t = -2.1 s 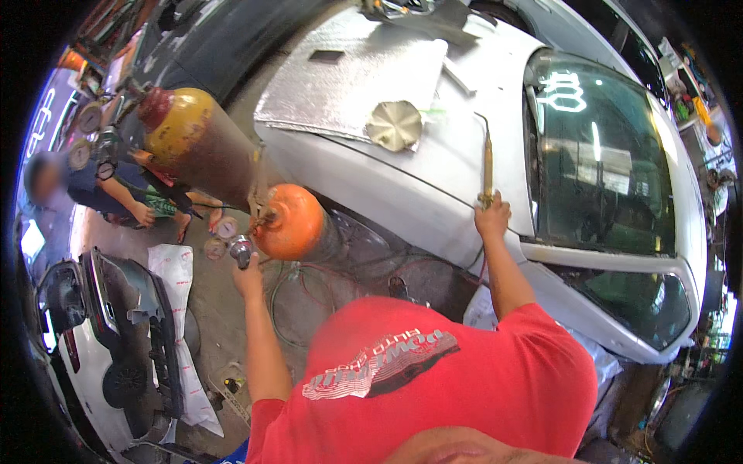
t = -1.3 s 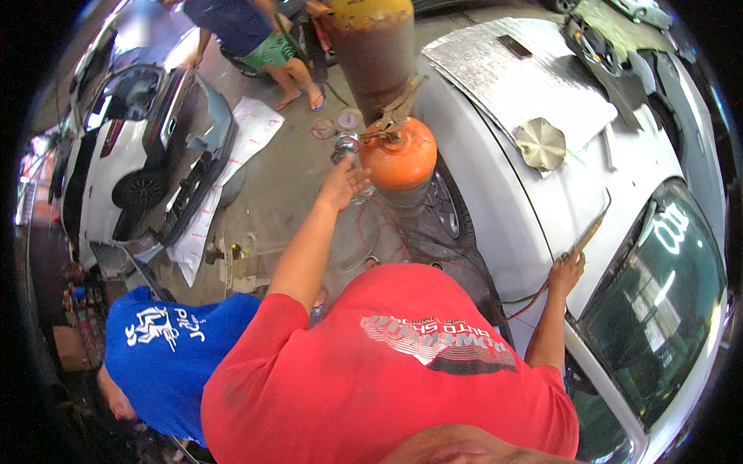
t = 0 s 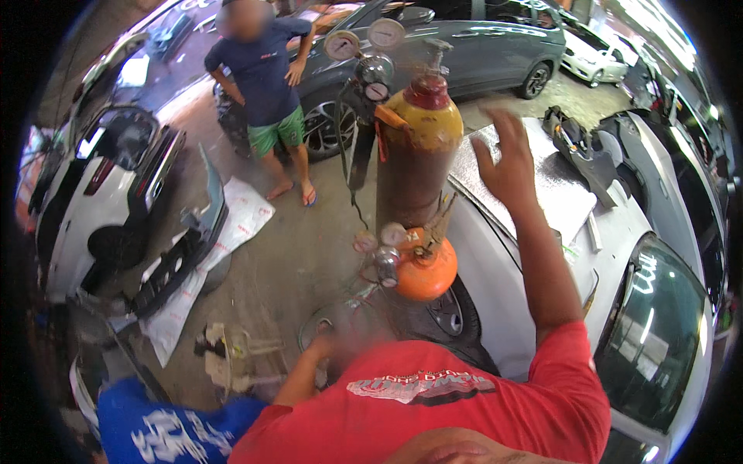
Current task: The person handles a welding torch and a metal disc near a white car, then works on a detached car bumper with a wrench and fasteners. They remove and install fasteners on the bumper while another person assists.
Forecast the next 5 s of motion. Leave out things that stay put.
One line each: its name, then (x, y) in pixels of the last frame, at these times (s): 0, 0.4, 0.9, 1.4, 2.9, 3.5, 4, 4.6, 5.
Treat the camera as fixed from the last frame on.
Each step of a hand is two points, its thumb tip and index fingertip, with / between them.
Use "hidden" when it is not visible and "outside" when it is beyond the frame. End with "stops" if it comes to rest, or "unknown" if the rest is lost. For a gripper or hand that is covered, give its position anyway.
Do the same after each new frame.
left hand: (343, 349)/(333, 340) (271, 320)/(268, 318) (254, 308)/(252, 308) (249, 297)/(248, 296) (230, 277)/(231, 283) (217, 304)/(224, 311) (222, 288)/(230, 294) (228, 291)/(238, 292) (210, 282)/(218, 277)
right hand: (478, 143)/(487, 112) (440, 43)/(452, 44) (447, 49)/(445, 46) (389, 90)/(416, 67) (254, 175)/(256, 175) (169, 243)/(169, 247) (158, 255)/(158, 258) (154, 272)/(156, 277) (133, 305)/(135, 310)

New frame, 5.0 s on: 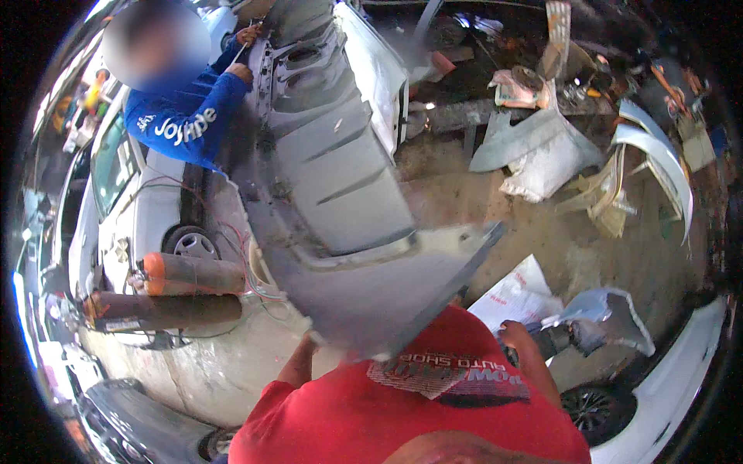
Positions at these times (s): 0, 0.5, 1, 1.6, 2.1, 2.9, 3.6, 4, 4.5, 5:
silver metal wrench: (241, 50) (241, 50) (241, 50) (241, 50) (241, 50) (241, 50) (241, 50) (261, 70) (293, 138) (264, 152)
large dark gray car bumper: (302, 75) (302, 75) (302, 75) (302, 75) (302, 75) (302, 75) (302, 75) (289, 82) (291, 96) (290, 99)
left hand: (329, 341)/(322, 344) (380, 341)/(377, 346) (407, 331)/(404, 335) (474, 305)/(473, 308) (352, 428)/(337, 431) (269, 211)/(247, 217) (271, 245)/(244, 256) (263, 228)/(244, 253) (260, 218)/(256, 252) (259, 213)/(245, 243)
right hand: (499, 333)/(503, 325) (494, 226)/(493, 220) (528, 209)/(527, 208) (473, 139)/(472, 138) (411, 101)/(404, 107) (257, 92)/(256, 105) (238, 102)/(234, 106) (249, 47)/(244, 51) (289, 140)/(286, 144) (255, 166)/(254, 167)

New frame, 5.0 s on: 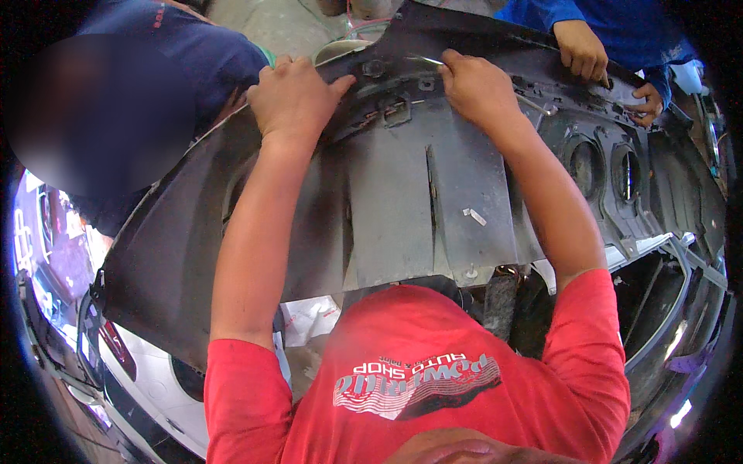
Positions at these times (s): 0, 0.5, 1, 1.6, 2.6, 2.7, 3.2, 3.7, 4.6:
silver metal wrench: (478, 81) (459, 65) hidden hidden (408, 98) (407, 95) (401, 80) (399, 83) (456, 73)
large dark gray car bumper: (543, 162) (541, 154) (540, 177) (541, 183) (540, 176) (544, 176) (548, 173) (547, 171) (551, 158)
left hand: (348, 79)/(300, 63) (346, 84)/(298, 77) (346, 79)/(290, 84) (347, 79)/(286, 83) (350, 92)/(312, 81) (349, 87)/(315, 78) (336, 81)/(337, 80) (335, 84)/(341, 83) (346, 75)/(337, 71)
right hand: (445, 68)/(449, 64) (424, 66)/(427, 60) (451, 108)/(453, 107) (425, 136)/(423, 136) (407, 103)/(409, 100) (408, 103)/(408, 97) (407, 101)/(405, 82) (410, 111)/(404, 85) (409, 70)/(425, 70)

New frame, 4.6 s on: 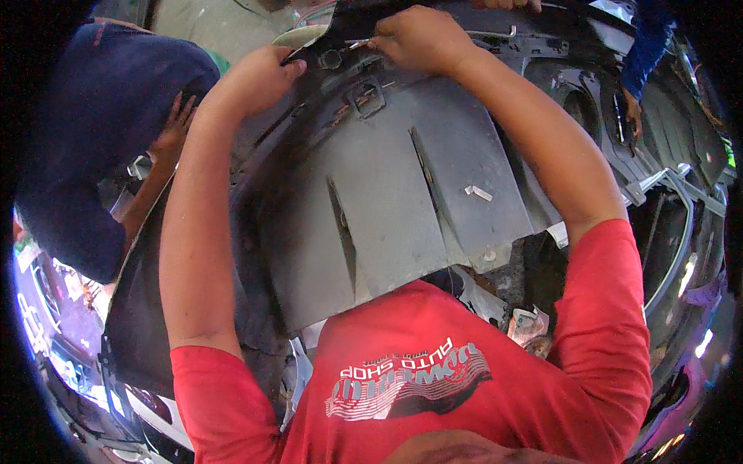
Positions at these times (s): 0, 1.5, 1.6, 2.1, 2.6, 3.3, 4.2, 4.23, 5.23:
silver metal wrench: (424, 37) (423, 51) (404, 40) (358, 45) (350, 52) (355, 55) (374, 99) (373, 100) (352, 60)
large dark gray car bumper: (540, 110) (536, 121) (536, 120) (532, 123) (533, 126) (533, 127) (532, 129) (532, 130) (534, 122)
left hand: (302, 64)/(291, 63) (298, 75)/(291, 75) (301, 76)/(292, 75) (297, 70)/(308, 61) (296, 74)/(305, 70) (318, 69)/(310, 72) (321, 61)/(303, 75) (322, 60)/(303, 73) (315, 58)/(306, 63)
right hand: (372, 43)/(388, 40) (384, 50)/(397, 50) (401, 48)/(412, 45) (348, 62)/(363, 57) (348, 61)/(352, 48) (346, 68)/(347, 54) (351, 104)/(335, 78) (352, 104)/(335, 79) (346, 64)/(349, 55)

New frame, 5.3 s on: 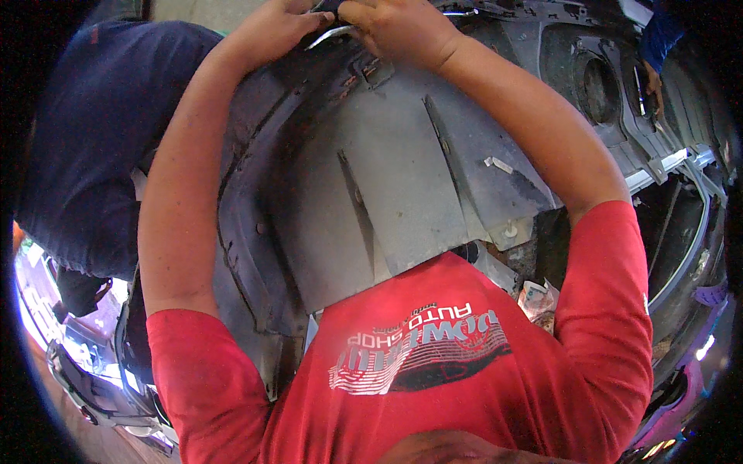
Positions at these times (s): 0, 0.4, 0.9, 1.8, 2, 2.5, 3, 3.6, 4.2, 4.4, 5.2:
silver metal wrench: (360, 26) (358, 21) (422, 18) (574, 52) (505, 72) hidden hidden (644, 162) (640, 144) (647, 146) (657, 164)
small black plastic fastener: hidden hidden hidden (539, 26) (474, 68) hidden hidden (400, 137) (317, 188) (312, 170) (348, 129)
left hand: (316, 22)/(313, 26) (311, 23)/(313, 27) (336, 13)/(323, 31) (407, 32)/outside (462, 85)/(483, 20) (424, 196)/(413, 181) (363, 279)/(344, 273) (401, 130)/(381, 122) (323, 190)/(302, 185) (322, 162)/(302, 155) (349, 139)/(337, 124)
right hand: (352, 27)/(357, 18) (359, 30)/(357, 20) (531, 6)/outside (557, 45)/(562, 26) (496, 68)/(498, 44) (458, 145)/(449, 92) (539, 202)/(556, 171) (631, 163)/(641, 143) (631, 150)/(634, 118) (637, 150)/(639, 120) (649, 168)/(652, 146)

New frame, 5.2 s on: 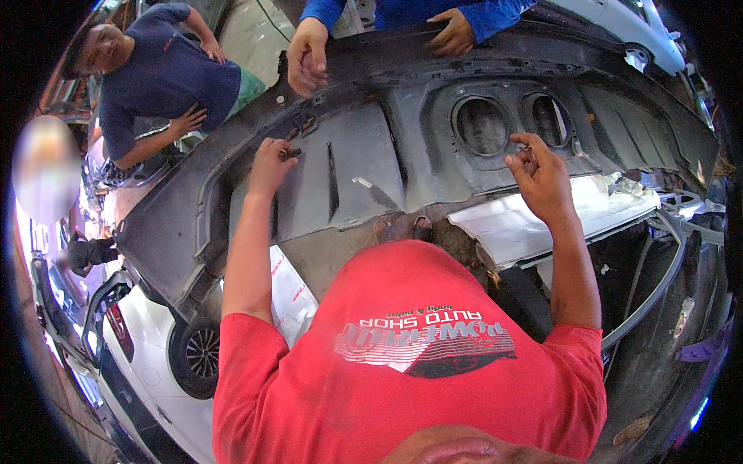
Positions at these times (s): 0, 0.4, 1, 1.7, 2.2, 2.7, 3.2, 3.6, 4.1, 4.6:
silver metal wrench: (525, 155) (523, 148) (552, 130) (513, 72) (531, 87) (526, 85) (526, 88) stops
large dark gray car bumper: (441, 128) (441, 128) (441, 128) (441, 128) (446, 117) (442, 122) (446, 120) (453, 116) (442, 118) (442, 118)
left hand: (292, 162)/(286, 150) (294, 163)/(291, 146) (425, 72)/(433, 49) (479, 50)/(483, 37) (482, 38)/(476, 18) (481, 31)/(480, 22) (479, 29)/(480, 22) (487, 33)/(486, 16) (477, 52)/(472, 41) (480, 47)/(477, 37)
right hand: (510, 159)/(516, 141) (505, 149)/(516, 130) (530, 109)/(531, 109) (510, 73)/(503, 57) (504, 64)/(500, 57) (507, 75)/(500, 57) stops

